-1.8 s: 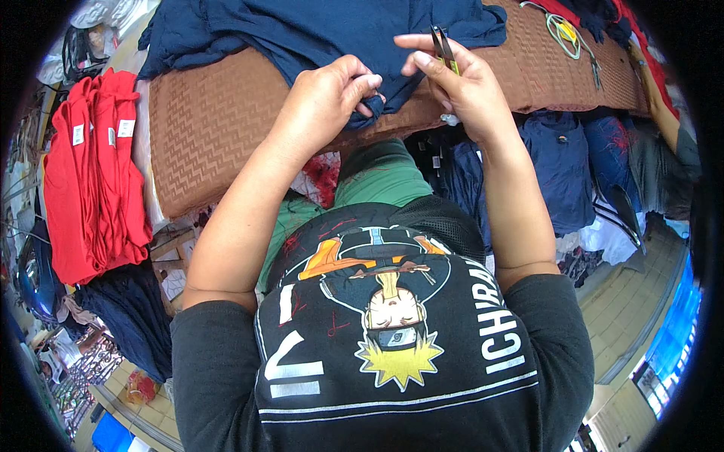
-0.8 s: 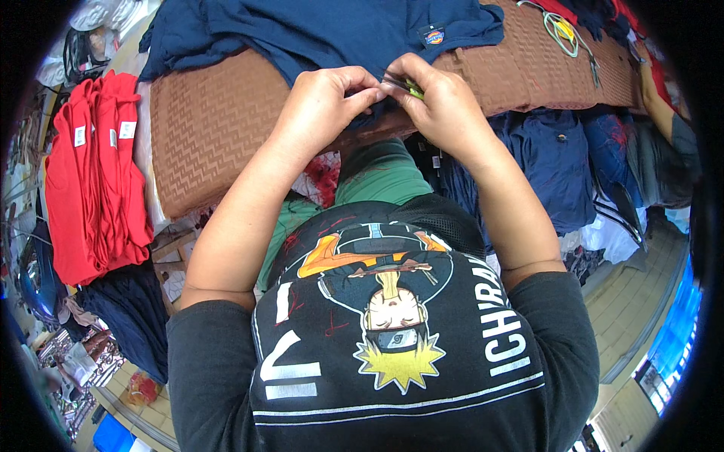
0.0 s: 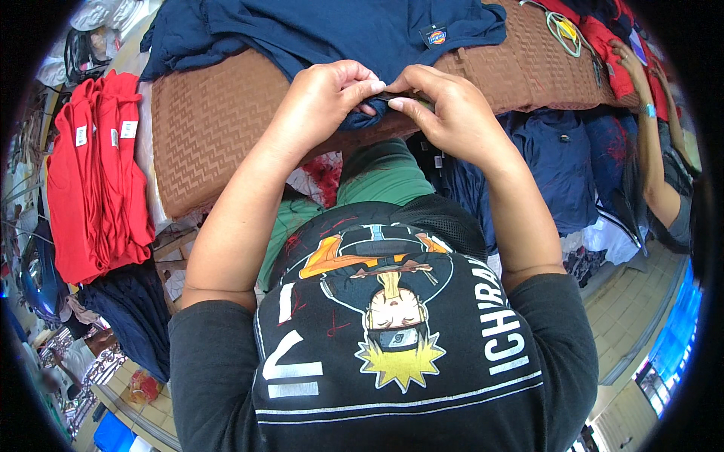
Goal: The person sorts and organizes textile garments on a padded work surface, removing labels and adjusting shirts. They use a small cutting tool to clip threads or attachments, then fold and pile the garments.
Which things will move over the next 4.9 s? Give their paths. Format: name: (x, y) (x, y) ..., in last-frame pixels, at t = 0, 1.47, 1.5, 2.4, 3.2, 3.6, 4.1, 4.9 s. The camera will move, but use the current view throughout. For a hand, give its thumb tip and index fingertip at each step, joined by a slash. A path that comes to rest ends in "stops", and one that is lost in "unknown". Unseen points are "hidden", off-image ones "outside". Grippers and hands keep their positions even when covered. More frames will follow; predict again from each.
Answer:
yellow and black thread snips: (414, 97) (408, 109) (410, 109) (419, 96) (415, 109) (414, 96) (414, 92) (444, 97)
left hand: (380, 85)/(377, 87) (372, 101)/(388, 80) (374, 106)/(390, 86) (384, 108)/(380, 94) (371, 84)/(367, 90) (384, 105)/(379, 88) (373, 95)/(366, 93) (309, 139)/(295, 117)
right hand: (395, 102)/(399, 90) (385, 116)/(389, 105) (386, 115)/(390, 106) (396, 98)/(396, 96) (394, 113)/(396, 94) (386, 97)/(385, 99) (389, 93)/(390, 80) (425, 99)/(426, 88)

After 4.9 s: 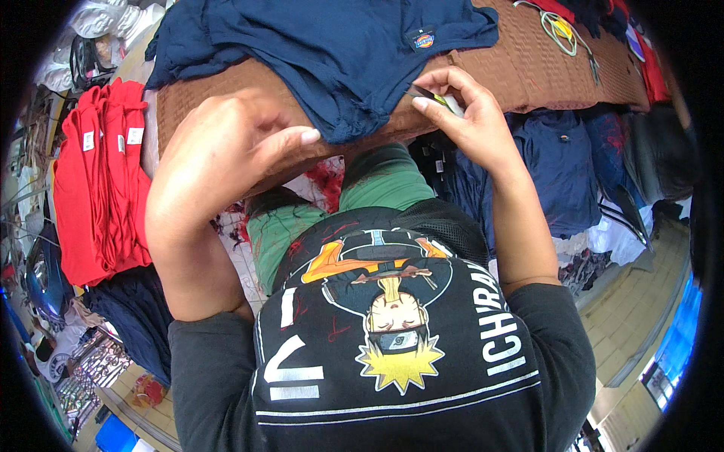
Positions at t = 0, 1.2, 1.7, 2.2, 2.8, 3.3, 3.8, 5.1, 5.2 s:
navy blue shirt with logo patch: (334, 40) (330, 33) (331, 31) (317, 26) (315, 31) (308, 38) (311, 34) (327, 25) (327, 27)
yellow and black thread snips: (438, 99) (416, 114) (421, 110) (426, 100) (413, 101) (411, 112) (421, 116) (420, 89) (418, 91)
left hand: (305, 144)/(292, 123) (374, 96)/(378, 94) (378, 97)/(378, 95) (341, 82)/(344, 78) (360, 86)/(368, 93) (315, 146)/(304, 134) (297, 142)/(306, 119) (375, 73)/(371, 77) (371, 75)/(368, 77)
right hand: (419, 102)/(420, 91) (390, 121)/(399, 104) (400, 118)/(406, 103) (408, 110)/(411, 90) (388, 106)/(396, 91) (398, 117)/(392, 100) (403, 123)/(403, 103) (388, 97)/(387, 98) (389, 95)/(386, 96)

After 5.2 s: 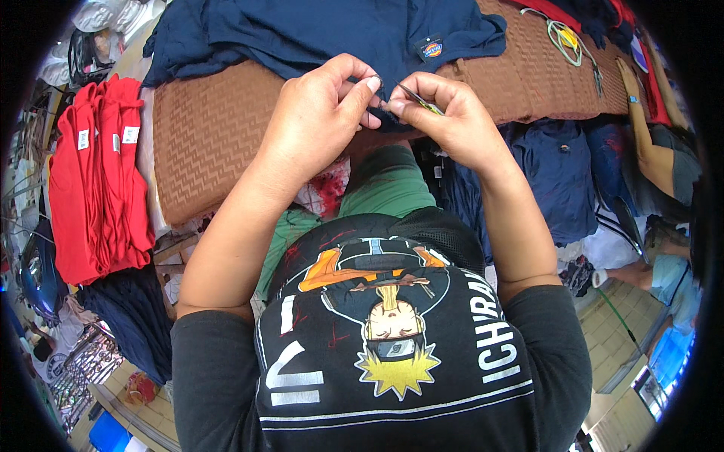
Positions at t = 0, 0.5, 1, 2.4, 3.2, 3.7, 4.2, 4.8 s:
navy blue shirt with logo patch: (334, 29) (332, 32) (330, 32) (325, 47) (320, 13) stops
yellow and black thread snips: (423, 102) (424, 99) (403, 111) (409, 134) (435, 91) (466, 35) (446, 65) (441, 79)
left hand: (377, 83)/(374, 85) (382, 108)/(375, 103) (374, 92)/(376, 92) (332, 165)/(309, 140) (384, 93)/(362, 64) (335, 65)/(350, 69) (364, 79)/(365, 65) (373, 94)/(371, 81)
right hand: (394, 104)/(391, 105) (395, 100)/(393, 97) (405, 118)/(402, 106) (395, 154)/(384, 115) (393, 99)/(402, 87) (435, 38)/(442, 57) (396, 66)/(391, 50) (424, 99)/(419, 62)

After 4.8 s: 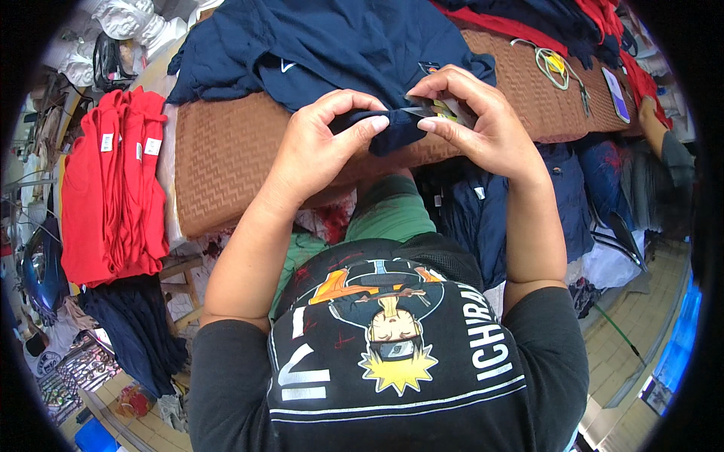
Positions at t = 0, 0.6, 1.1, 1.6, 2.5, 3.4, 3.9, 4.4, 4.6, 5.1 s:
navy blue shirt with logo patch: (337, 51) (340, 54) (330, 44) (356, 41) (356, 41) (356, 41) (356, 41) (332, 26) (332, 32) (344, 46)
yellow and black thread snips: (437, 111) (430, 107) (446, 117) (592, 109) hidden (554, 90) (510, 71) (401, 68) (396, 86) (415, 138)
left hand: (381, 124)/(379, 113) (380, 130)/(383, 118) (367, 111)/(369, 90) (407, 228)/(418, 193) unknown
right hand: (423, 128)/(418, 97) (420, 124)/(412, 103) (423, 124)/(423, 106) (579, 111)/(574, 84) unknown

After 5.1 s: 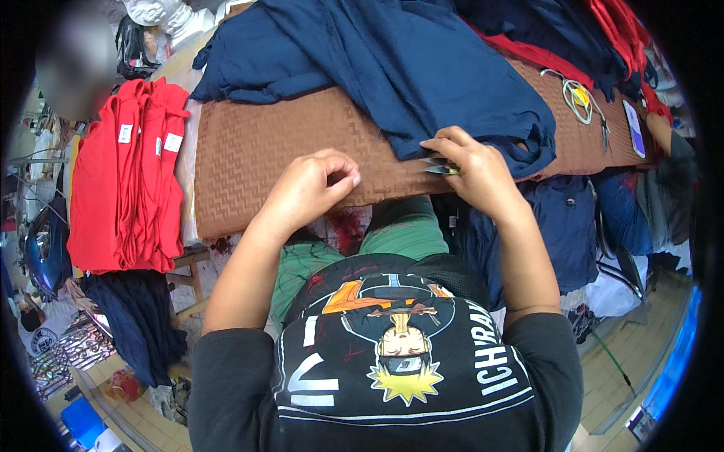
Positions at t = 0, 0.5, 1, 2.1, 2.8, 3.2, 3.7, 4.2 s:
navy blue shirt with logo patch: (390, 66) (390, 66) (390, 66) (390, 66) (406, 77) (406, 78) stops
yellow and black thread snips: (443, 167) (426, 108) (388, 133) (448, 126) (426, 140) (433, 138) (449, 141) (451, 141)
left hand: (356, 175)/(350, 170) (366, 129)/(360, 116) (364, 145)/(362, 137) (380, 165)/(379, 138) (390, 130)/(384, 126) (392, 146)/(397, 134) (403, 129)/(402, 121) (413, 147)/(417, 137)
right hand: (451, 164)/(433, 144) (423, 116)/(423, 98) (396, 138)/(393, 124) (440, 130)/(441, 115) (421, 143)/(415, 134) (422, 143)/(423, 131) (421, 140)/(415, 143) (427, 140)/(427, 150)

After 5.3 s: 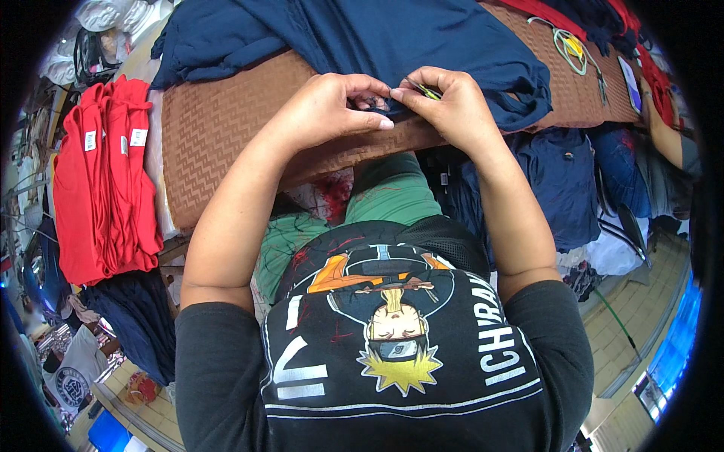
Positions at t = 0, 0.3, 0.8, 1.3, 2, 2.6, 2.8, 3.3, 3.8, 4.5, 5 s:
navy blue shirt with logo patch: (364, 36) (362, 37) (363, 29) (363, 25) (362, 23) (360, 23) (362, 23) (360, 26) (362, 27) (357, 14) (343, 20)
yellow and black thread snips: (424, 89) (409, 74) (421, 96) (403, 101) (412, 96) (416, 95) (409, 80) (400, 86) (409, 94) (395, 99) (453, 82)
left hand: (385, 121)/(384, 100) (383, 106)/(380, 104) (381, 92)/(373, 99) (382, 94)/(375, 99) (378, 84)/(372, 86) (379, 84)/(371, 83) (377, 74)/(372, 75) (375, 105)/(374, 86) (367, 85)/(365, 88) (364, 84)/(361, 86) (365, 125)/(341, 87)
right hand: (396, 94)/(402, 88) (391, 81)/(397, 65) (412, 101)/(406, 94) (401, 106)/(399, 96) (406, 99)/(402, 94) (402, 102)/(398, 95) (378, 95)/(378, 86) (381, 95)/(382, 98) (400, 102)/(390, 88) (390, 105)/(389, 92) (429, 92)/(431, 64)

